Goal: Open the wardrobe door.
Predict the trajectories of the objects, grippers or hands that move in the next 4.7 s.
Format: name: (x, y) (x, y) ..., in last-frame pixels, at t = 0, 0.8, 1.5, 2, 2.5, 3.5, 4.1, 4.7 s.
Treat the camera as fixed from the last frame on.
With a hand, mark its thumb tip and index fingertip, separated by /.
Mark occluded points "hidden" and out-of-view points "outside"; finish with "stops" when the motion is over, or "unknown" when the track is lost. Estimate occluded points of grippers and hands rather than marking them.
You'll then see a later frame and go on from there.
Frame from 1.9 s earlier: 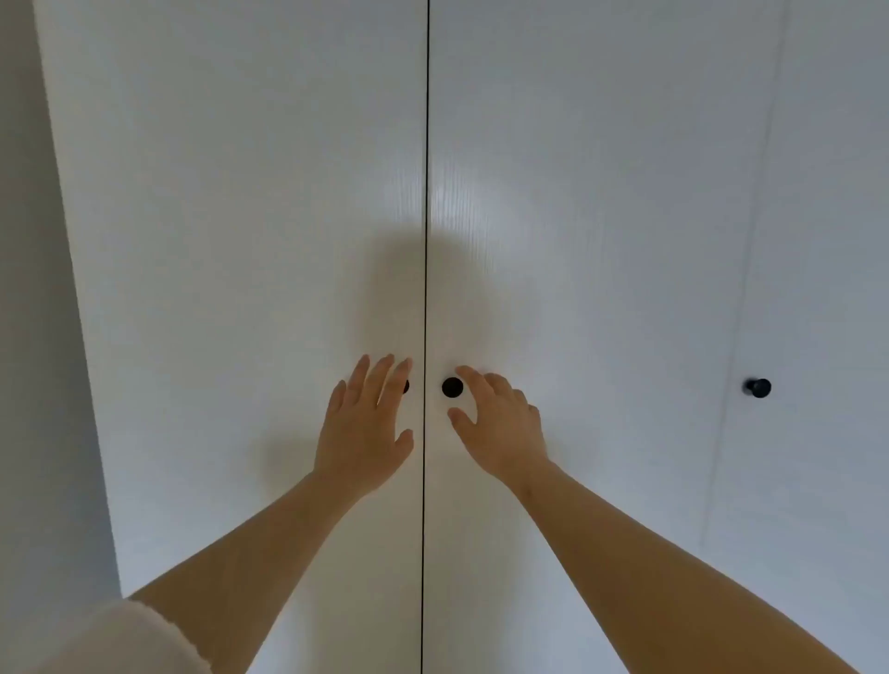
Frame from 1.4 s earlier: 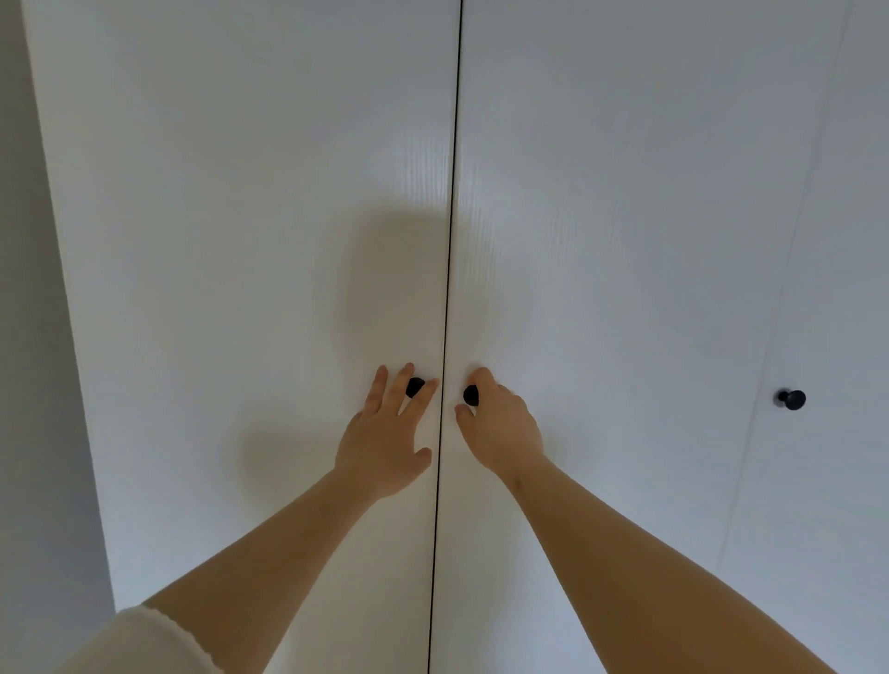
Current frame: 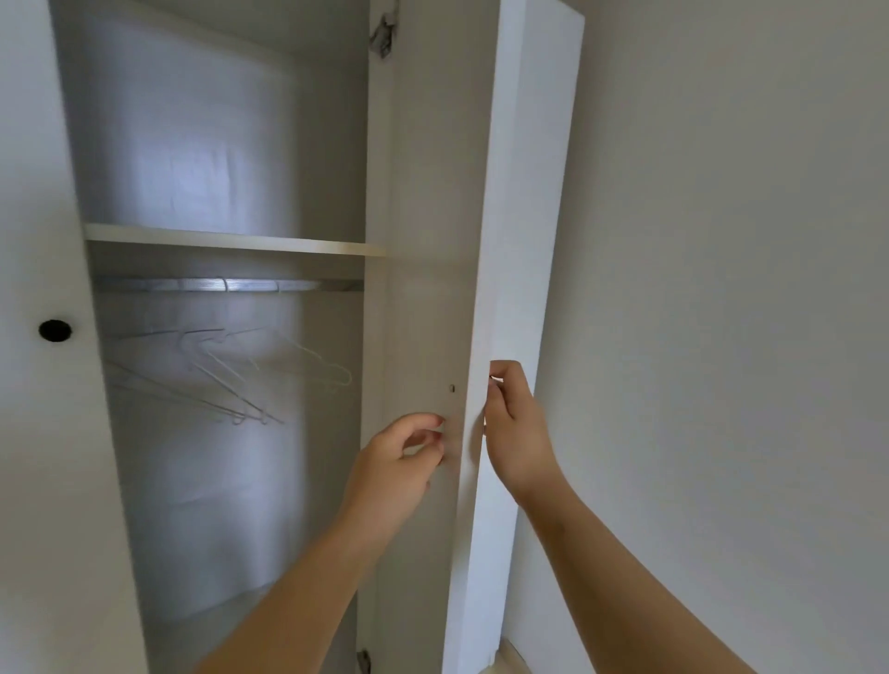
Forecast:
white wardrobe door: (436, 354) (460, 326) stops
white wardrobe door: (44, 347) (44, 347) (44, 347) outside outside hidden hidden hidden
left hand: (439, 432)/(451, 416) (462, 452)/(476, 431) (62, 360)/(78, 346) (65, 329)/(68, 325) outside unknown
right hand: (491, 379)/(471, 381) (497, 424)/(491, 406) (155, 386)/(147, 374) (141, 372)/(140, 356) (78, 432)/(71, 412) unknown

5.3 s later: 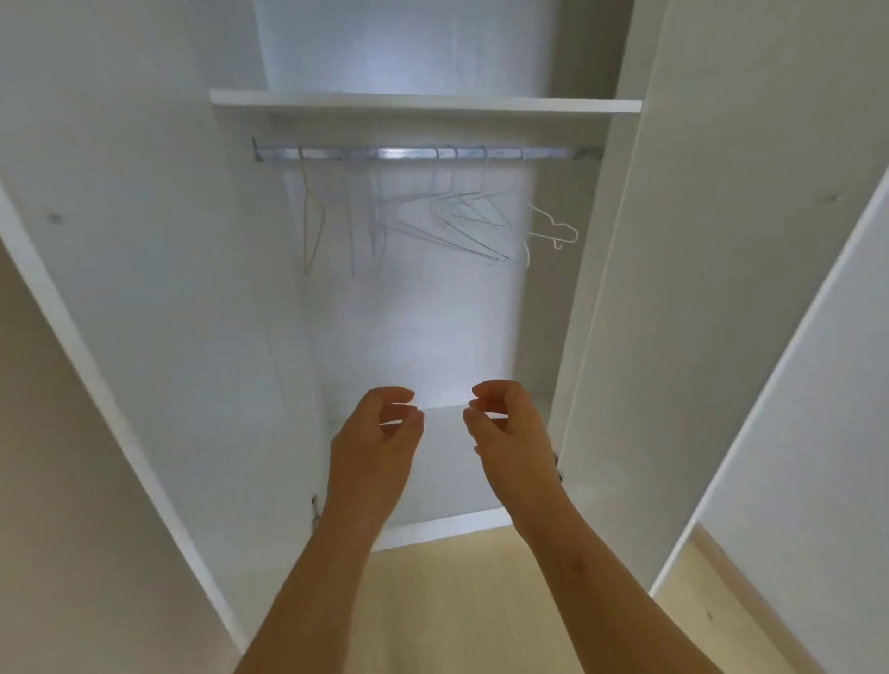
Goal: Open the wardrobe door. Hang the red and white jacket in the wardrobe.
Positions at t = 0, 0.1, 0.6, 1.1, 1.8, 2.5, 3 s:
left hand: (414, 401)/(416, 389) (503, 451)/(512, 442) outside outside unknown
right hand: (470, 403)/(469, 385) (556, 445)/(556, 431) outside outside unknown

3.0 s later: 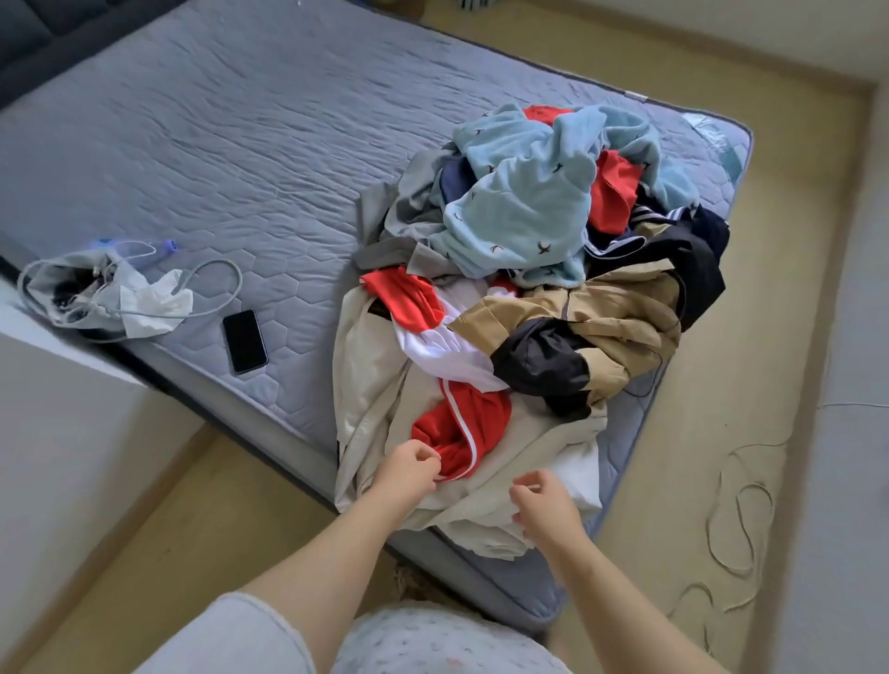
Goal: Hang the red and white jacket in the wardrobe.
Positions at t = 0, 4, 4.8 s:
red and white jacket: (447, 359) outside hidden
left hand: (428, 460)/(441, 460) outside unknown
right hand: (515, 488)/(509, 483) outside unknown

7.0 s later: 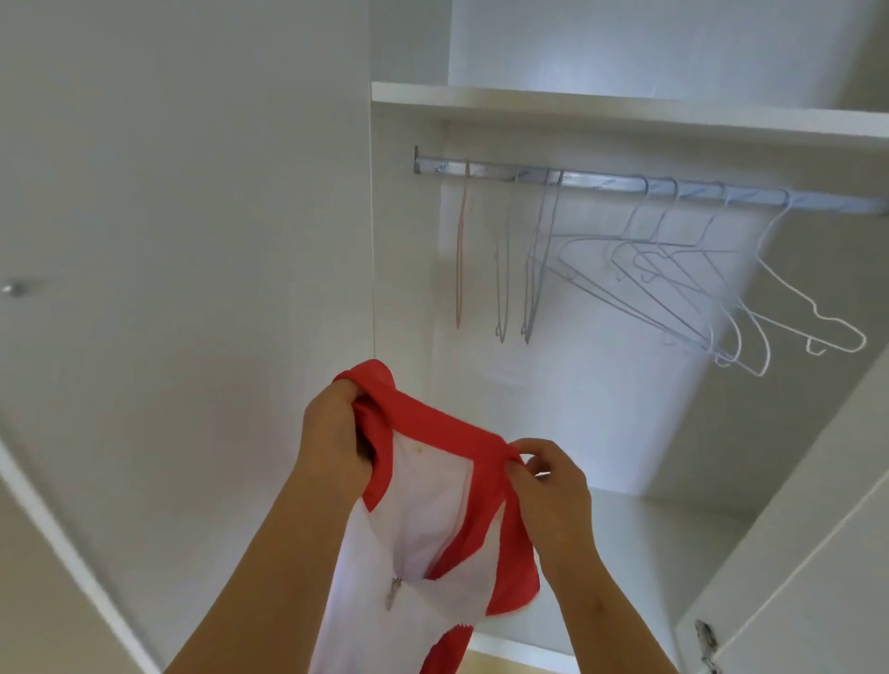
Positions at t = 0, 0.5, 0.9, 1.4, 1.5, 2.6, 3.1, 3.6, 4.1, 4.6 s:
red and white jacket: (417, 542) (433, 397) (445, 361) (449, 354) (448, 361) (482, 607) outside outside outside outside
pink wire hanger: (461, 253) (461, 253) (467, 251) (465, 238) (466, 238) (516, 330) (672, 400) (811, 529) (816, 581) (768, 654)
left hand: (370, 379)/(379, 375) (388, 297)/(396, 295) (396, 282)/(408, 277) (407, 290)/(417, 279) (406, 294)/(417, 282) (479, 442)/(505, 429) (590, 503)/(631, 490) (666, 558)/(683, 553) (551, 540)/(567, 540) (505, 446)/(510, 440)
right hand: (511, 460)/(502, 445) (481, 314)/(473, 300) (449, 289)/(461, 275) (461, 266)/(457, 263) (463, 267)/(460, 264) (568, 461)/(558, 464) (727, 617)/(730, 630) outside outside (838, 602)/(835, 641)

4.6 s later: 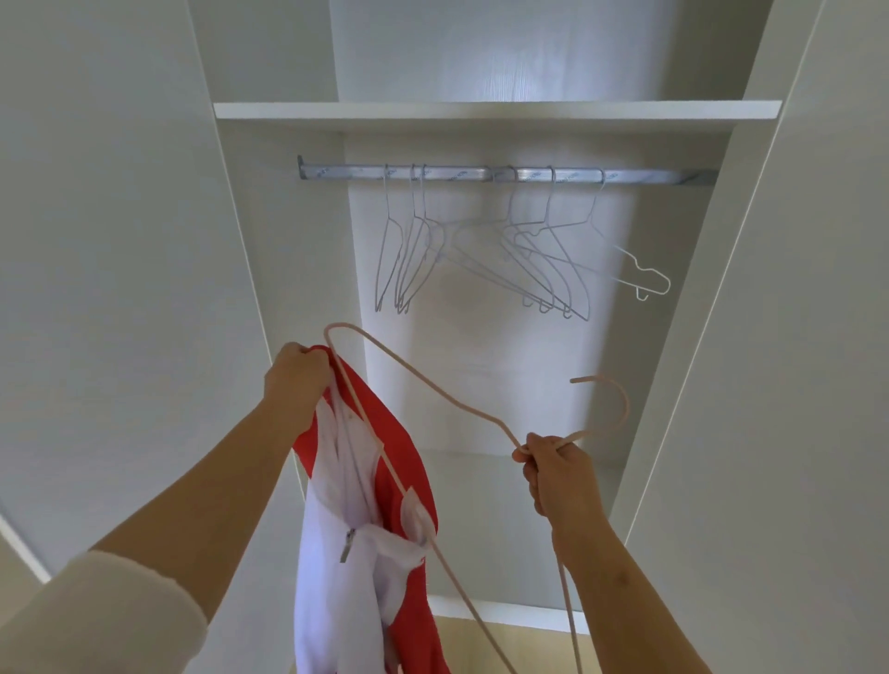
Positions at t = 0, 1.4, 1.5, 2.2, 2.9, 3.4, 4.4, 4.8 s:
red and white jacket: (364, 535) (431, 555) (435, 535) (368, 507) (368, 538) (394, 533) (411, 554) (403, 570)
pink wire hanger: (479, 479) (511, 439) (501, 399) (426, 367) (328, 416) (340, 418) (388, 430) (402, 437)
left hand: (308, 363)/(318, 361) (465, 386)/(454, 364) (453, 361)/(437, 340) (368, 328)/(368, 308) (327, 355)/(331, 332) (344, 351)/(348, 351) (398, 349)/(396, 357) (415, 367)/(412, 374)
right hand: (529, 439)/(511, 459) (546, 369)/(555, 364) (563, 388)/(567, 388) (513, 430)/(508, 422) (516, 412)/(498, 426) (540, 389)/(542, 397) (573, 440)/(564, 408) (447, 438)/(445, 440)

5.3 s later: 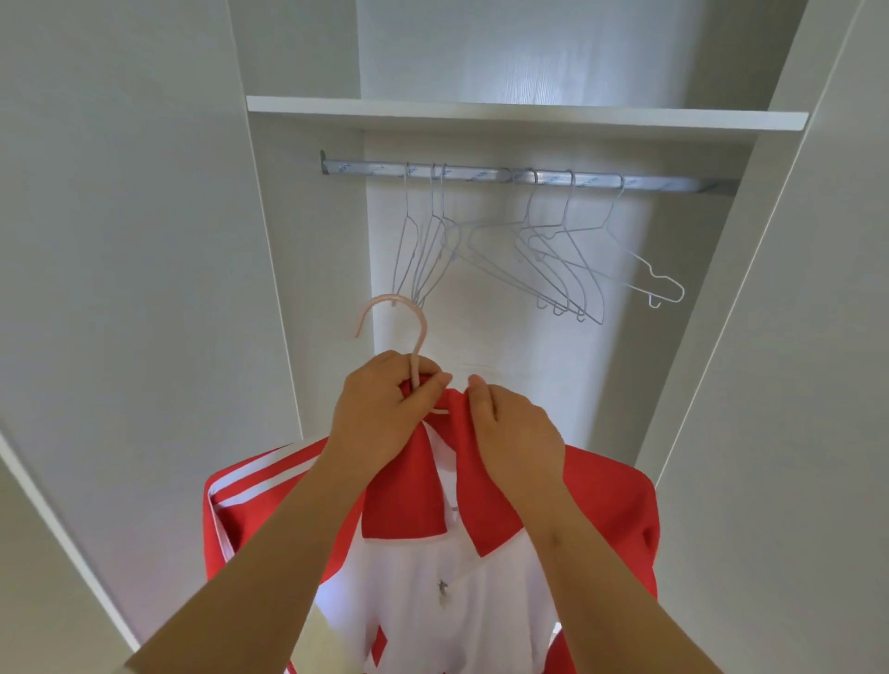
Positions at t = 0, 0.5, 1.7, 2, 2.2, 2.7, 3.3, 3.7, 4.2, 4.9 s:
red and white jacket: (438, 570) (441, 565) (440, 558) (431, 572) (424, 557) (413, 498) (316, 345) (308, 305) (333, 270) (334, 283)
pink wire hanger: (421, 438) (478, 433) (462, 420) (452, 437) (454, 435) (421, 396) (326, 269) (332, 219) (347, 183) (333, 199)
left hand: (446, 371)/(448, 378) (367, 372)/(356, 370) (429, 383)/(427, 377) (425, 388)/(420, 373) (364, 400)/(366, 381) (357, 365)/(349, 355) (280, 264)/(280, 258) (291, 225)/(293, 217) (308, 206)/(312, 196) (309, 220)/(310, 212)
right hand: (471, 374)/(470, 417) (555, 372)/(546, 402) (523, 413)/(520, 387) (472, 404)/(479, 425) (477, 401)/(480, 422) (436, 380)/(427, 392) (315, 273)/(314, 281) (330, 216)/(318, 220) (345, 187)/(337, 186) (332, 208)/(328, 203)

